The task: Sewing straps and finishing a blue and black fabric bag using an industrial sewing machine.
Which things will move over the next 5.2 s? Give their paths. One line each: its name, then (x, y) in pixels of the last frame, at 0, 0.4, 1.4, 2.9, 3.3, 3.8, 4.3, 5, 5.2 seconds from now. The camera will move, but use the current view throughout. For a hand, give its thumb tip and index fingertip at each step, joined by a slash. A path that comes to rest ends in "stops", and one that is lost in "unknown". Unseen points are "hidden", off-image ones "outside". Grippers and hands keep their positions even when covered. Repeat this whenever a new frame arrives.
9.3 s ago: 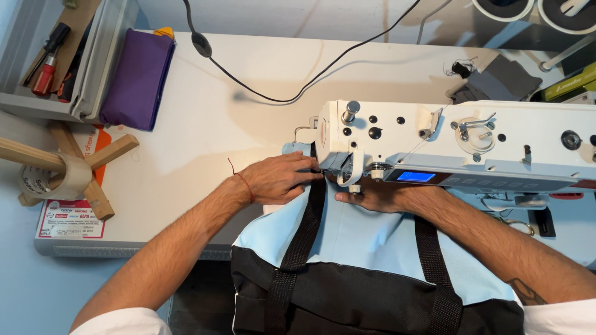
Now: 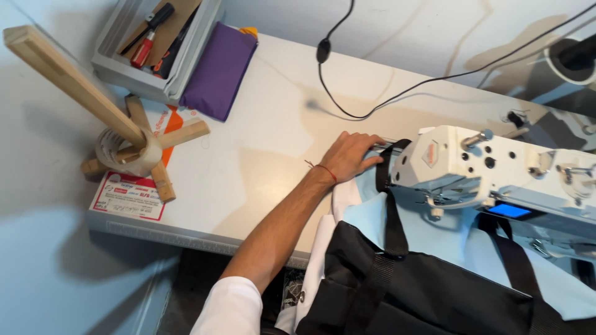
light blue and black fabric bag with straps: (430, 256) (427, 267) (416, 231) (452, 204) (448, 204) (448, 208) (456, 208) stops
left hand: (380, 158)/(381, 145) (379, 162)/(381, 149) (362, 184)/(361, 162) (370, 234)/(377, 195) (373, 216)/(363, 199) (376, 230)/(374, 205) (393, 226)/(385, 194) (382, 244)/(385, 191) (383, 242)/(385, 190)

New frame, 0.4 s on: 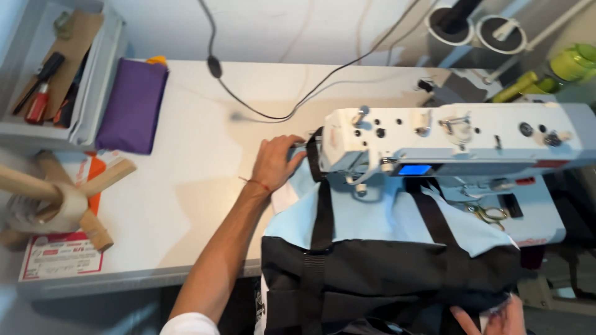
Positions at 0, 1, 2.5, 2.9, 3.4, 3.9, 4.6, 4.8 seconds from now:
light blue and black fabric bag with straps: (372, 237) (360, 208) (379, 174) stops
left hand: (306, 155)/(304, 143) (295, 180)/(288, 160) (316, 223)/(312, 186) (312, 206)/(302, 193) (319, 217)/(314, 196) (329, 209)/(318, 183) (328, 229)/(320, 180) (329, 227)/(319, 179)

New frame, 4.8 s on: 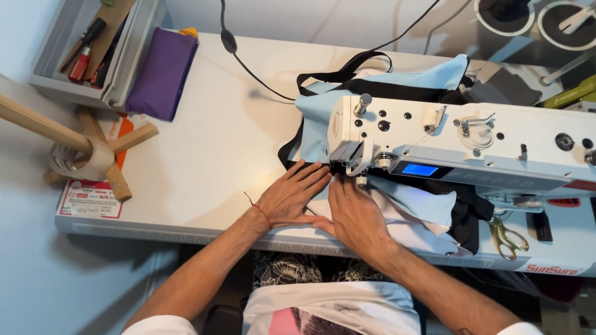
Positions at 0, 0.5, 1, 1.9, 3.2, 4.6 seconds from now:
left hand: (328, 222)/(327, 172) (325, 213)/(327, 172) (324, 218)/(328, 170) (318, 217)/(327, 171) (319, 232)/(321, 176) (322, 224)/(321, 177)
right hand: (317, 224)/(339, 181) (311, 220)/(334, 177) (302, 217)/(332, 186) (300, 216)/(331, 178) (304, 219)/(325, 183) (313, 213)/(331, 180)

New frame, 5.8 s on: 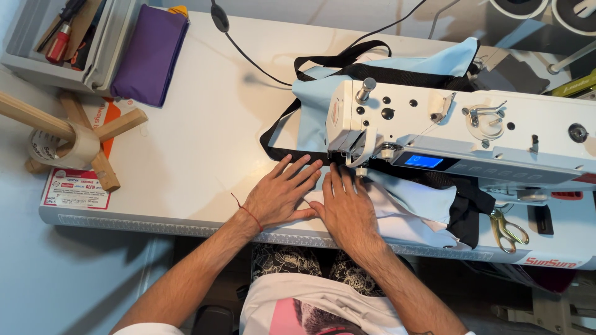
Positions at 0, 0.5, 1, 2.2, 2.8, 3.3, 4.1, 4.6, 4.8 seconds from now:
left hand: (320, 213)/(315, 170) (320, 213)/(316, 170) (321, 214)/(315, 170) (321, 221)/(314, 170) (321, 217)/(315, 168) (322, 216)/(315, 167) (323, 214)/(315, 163) (322, 211)/(318, 162) (308, 169)/(307, 145)
right hand: (311, 205)/(331, 172) (314, 208)/(331, 174) (331, 215)/(355, 171) (322, 207)/(344, 163) (324, 203)/(343, 157) (323, 201)/(341, 156) (323, 200)/(341, 158) (325, 201)/(343, 162) (346, 224)/(357, 201)

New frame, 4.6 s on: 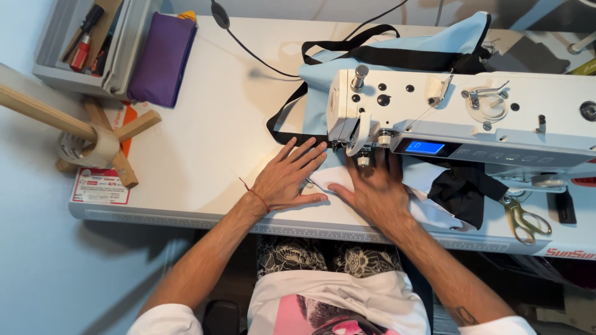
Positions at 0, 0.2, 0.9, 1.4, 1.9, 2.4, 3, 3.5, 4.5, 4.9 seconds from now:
light blue and black fabric bag with straps: (393, 153) (390, 154) (366, 139) (338, 112) (310, 104) (299, 96) (301, 90) stops
left hand: (326, 202)/(321, 154) (311, 160)/(309, 137) (303, 96)/(312, 80) (278, 122)/(282, 110) (287, 181)/(272, 180) (324, 171)/(327, 149) (325, 175)/(326, 151) (325, 177)/(327, 155) (325, 177)/(327, 151) (325, 177)/(327, 149)
right hand: (328, 191)/(346, 152) (348, 213)/(359, 189) (395, 228)/(420, 206) (379, 182)/(400, 165) (385, 142)/(387, 138) (335, 197)/(339, 172) (328, 203)/(335, 175) (326, 207)/(332, 182) (325, 209)/(334, 179) (401, 212)/(414, 192)

